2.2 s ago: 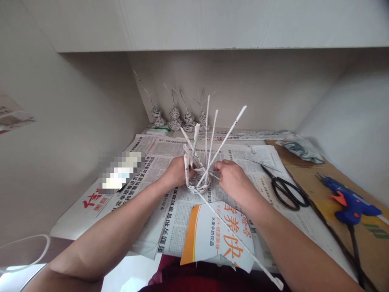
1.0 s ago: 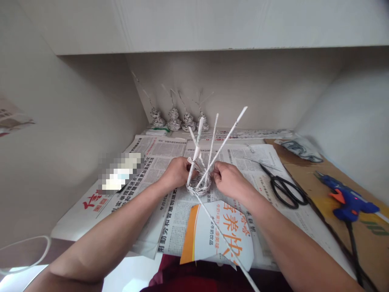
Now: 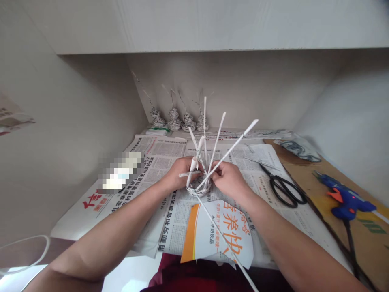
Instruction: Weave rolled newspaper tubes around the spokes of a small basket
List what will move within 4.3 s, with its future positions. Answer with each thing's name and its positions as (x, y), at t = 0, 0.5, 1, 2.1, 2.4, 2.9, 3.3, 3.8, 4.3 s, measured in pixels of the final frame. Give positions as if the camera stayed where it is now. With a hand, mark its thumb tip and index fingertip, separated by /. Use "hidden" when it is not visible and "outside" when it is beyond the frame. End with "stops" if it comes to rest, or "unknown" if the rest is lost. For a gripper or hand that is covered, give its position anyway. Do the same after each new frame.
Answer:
right hand: (211, 172)/(207, 173) (212, 172)/(208, 172) (213, 171)/(209, 170) (216, 177)/(211, 179) (219, 177)/(216, 179) (219, 180)/(215, 184) (215, 176)/(212, 179) (216, 173)/(214, 173) (206, 172)/(210, 177)

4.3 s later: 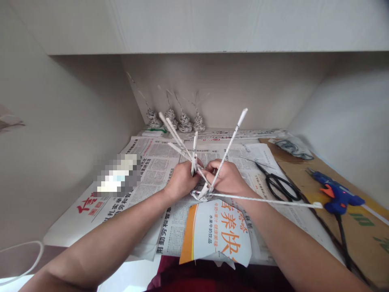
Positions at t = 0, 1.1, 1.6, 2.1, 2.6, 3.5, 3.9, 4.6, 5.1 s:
left hand: (199, 173)/(202, 169) (199, 174)/(203, 174) (201, 174)/(203, 170) (200, 174)/(202, 175) (199, 173)/(203, 175) (202, 172)/(206, 174) (201, 173)/(206, 176) (200, 175)/(206, 177) (203, 175)/(203, 170)
right hand: (203, 172)/(207, 177) (212, 176)/(210, 173) (211, 170)/(211, 172) (212, 162)/(213, 162) (212, 171)/(214, 172) (209, 174)/(209, 172) (205, 178)/(208, 175) (208, 182)/(205, 179) (211, 180)/(206, 180)

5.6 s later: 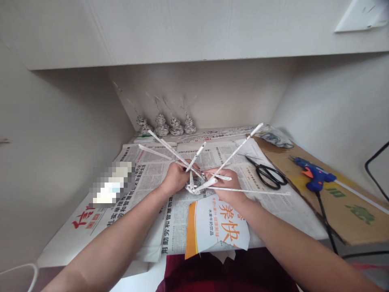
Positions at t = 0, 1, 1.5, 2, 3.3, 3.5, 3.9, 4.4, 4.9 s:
small woven newspaper basket with spokes: (196, 182) (200, 180) (201, 181) (201, 182) (202, 185) stops
right hand: (206, 175)/(202, 175) (211, 170)/(208, 167) (208, 165)/(207, 166) (209, 173)/(205, 177) (211, 169)/(213, 170) (213, 166)/(213, 167) (219, 161)/(217, 166) (209, 170)/(211, 170) (226, 155)/(226, 153)

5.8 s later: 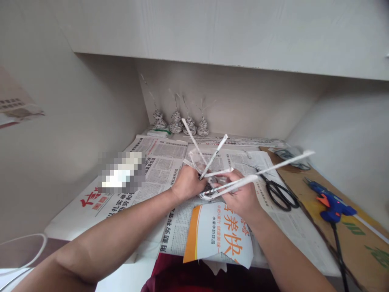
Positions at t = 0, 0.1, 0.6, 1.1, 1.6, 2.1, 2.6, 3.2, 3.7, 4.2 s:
small woven newspaper basket with spokes: (210, 187) (211, 188) (211, 188) (210, 188) (209, 188) (210, 189) (211, 191) (211, 191) (215, 186) (218, 180)
left hand: (207, 177)/(211, 177) (207, 178)/(211, 177) (208, 177)/(211, 177) (209, 177)/(212, 177) (207, 177)/(212, 177) (210, 178)/(214, 181) (209, 183)/(214, 184) (210, 182)/(212, 183) (216, 182)/(215, 172) (214, 176)/(216, 171)
right hand: (216, 186)/(215, 176) (213, 187)/(216, 175) (232, 173)/(225, 181) (218, 180)/(219, 176) (226, 185)/(214, 183) (223, 187)/(220, 188) (220, 182)/(219, 187) (216, 190)/(213, 189) (224, 180)/(218, 180) (229, 179)/(222, 169)

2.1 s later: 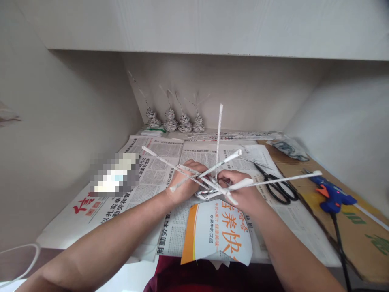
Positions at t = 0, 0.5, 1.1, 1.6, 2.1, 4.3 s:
small woven newspaper basket with spokes: (207, 187) (207, 189) (207, 189) (211, 184) (213, 178) (209, 188)
left hand: (206, 176)/(210, 178) (205, 181)/(210, 181) (206, 179)/(208, 181) (211, 180)/(210, 170) (208, 174)/(210, 169) (205, 175)/(208, 174)
right hand: (219, 184)/(216, 185) (216, 180)/(215, 184) (212, 188)/(209, 187) (220, 177)/(214, 177) (224, 176)/(217, 167) (215, 183)/(217, 185)

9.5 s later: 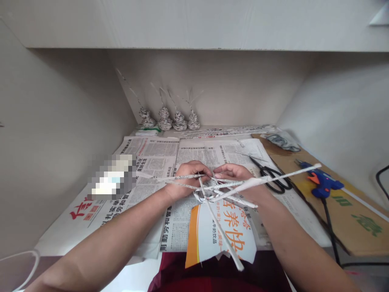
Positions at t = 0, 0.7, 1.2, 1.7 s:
small woven newspaper basket with spokes: (206, 189) (206, 191) (207, 189) (201, 179)
left hand: (208, 178)/(212, 177) (207, 175)/(210, 177) (209, 177)/(211, 178) (201, 166)/(203, 167)
right hand: (216, 175)/(217, 171) (219, 184)/(222, 182) (216, 179)/(216, 175) (206, 162)/(207, 162)

